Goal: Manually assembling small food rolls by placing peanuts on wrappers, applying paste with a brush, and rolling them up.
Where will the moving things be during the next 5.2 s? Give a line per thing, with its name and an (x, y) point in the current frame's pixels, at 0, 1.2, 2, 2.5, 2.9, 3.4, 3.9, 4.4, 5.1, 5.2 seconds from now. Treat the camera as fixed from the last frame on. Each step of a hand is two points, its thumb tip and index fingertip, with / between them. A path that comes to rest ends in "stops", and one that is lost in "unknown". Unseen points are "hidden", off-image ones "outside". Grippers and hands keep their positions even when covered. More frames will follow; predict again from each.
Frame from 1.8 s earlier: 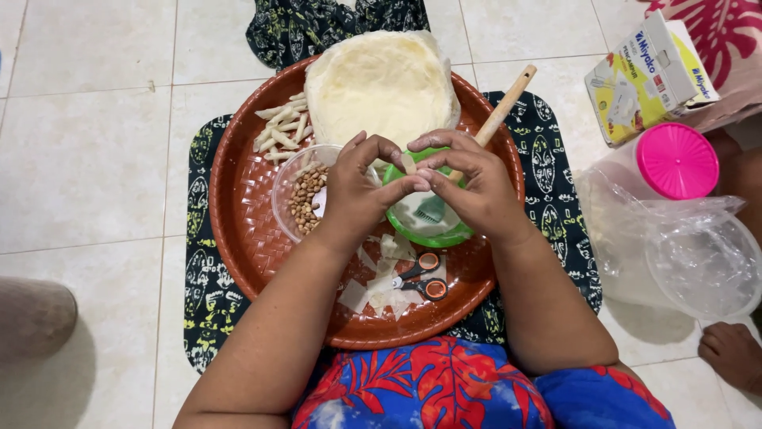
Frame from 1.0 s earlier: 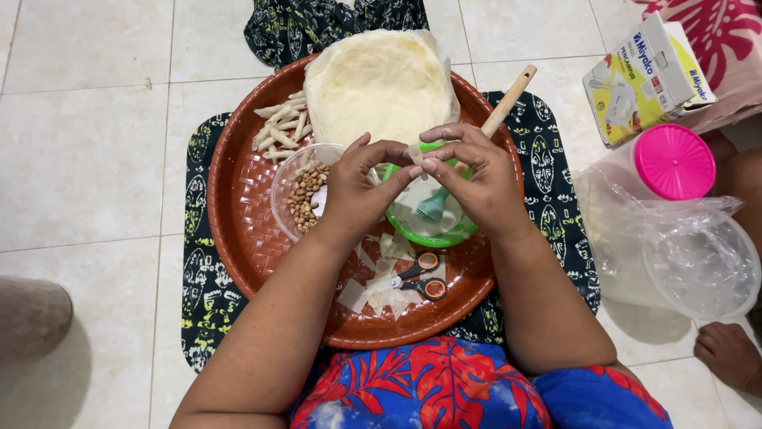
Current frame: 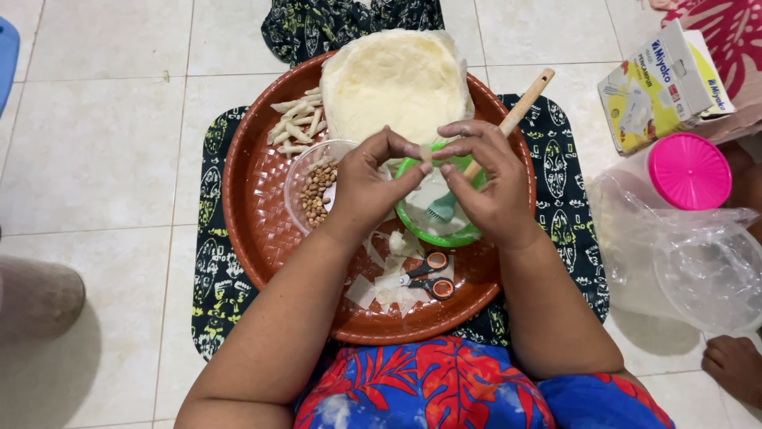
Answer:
small rolled pastry wrapper: (426, 155) (263, 149) stops
small square pastry wrapper: hidden (360, 296) (360, 296) (364, 296) (361, 292) (344, 222) (391, 163) (396, 172) stops
left hand: (427, 170)/(414, 160) (340, 310)/(353, 295) (357, 307)/(363, 291) (363, 312)/(366, 302) (364, 304)/(370, 289) (345, 221)/(346, 214) (385, 160)/(381, 148) (391, 166)/(392, 160) stops
right hand: (442, 163)/(436, 159) (451, 149)/(447, 138) (356, 181)/(338, 175) (354, 167)/(335, 168) (347, 190)/(342, 196) (365, 161)/(353, 156) (417, 162)/(416, 158) (408, 172)/(408, 179) (407, 183)/(409, 183) (407, 184)/(409, 183)

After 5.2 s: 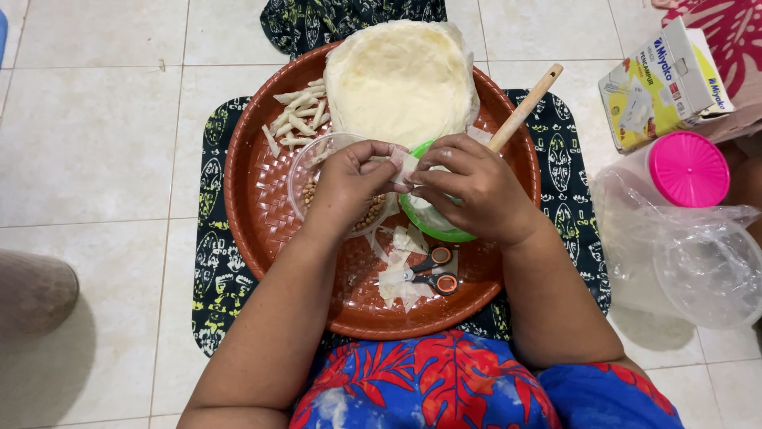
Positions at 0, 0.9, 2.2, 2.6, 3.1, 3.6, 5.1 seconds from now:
small square pastry wrapper: (405, 169) (412, 174) (413, 170) (410, 168) (410, 173) (409, 176) (416, 158)
left hand: (393, 164)/(396, 153) (407, 185)/(412, 154) (399, 177)/(406, 141) (396, 173)/(405, 134) (416, 185)/(416, 134) (407, 189)/(415, 138) (420, 178)/(404, 121)
right hand: (413, 180)/(415, 180) (420, 185)/(426, 180) (413, 171)/(422, 174) (417, 165)/(420, 174) (414, 166)/(416, 166) (437, 156)/(421, 146) (425, 164)/(428, 161)

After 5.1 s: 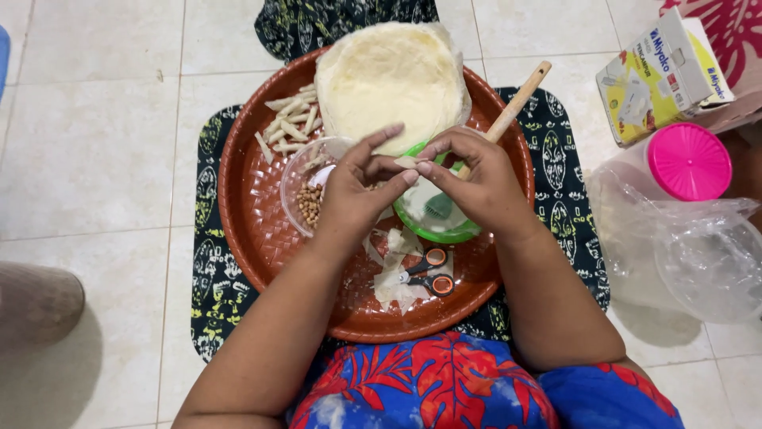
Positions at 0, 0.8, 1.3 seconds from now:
small square pastry wrapper: (406, 162) (427, 127) (419, 147)
left hand: (415, 182)/(397, 127) (440, 137)/(428, 131) (421, 163)/(418, 140)
right hand: (419, 168)/(422, 165) (444, 145)/(438, 135) (508, 103)/(530, 75)

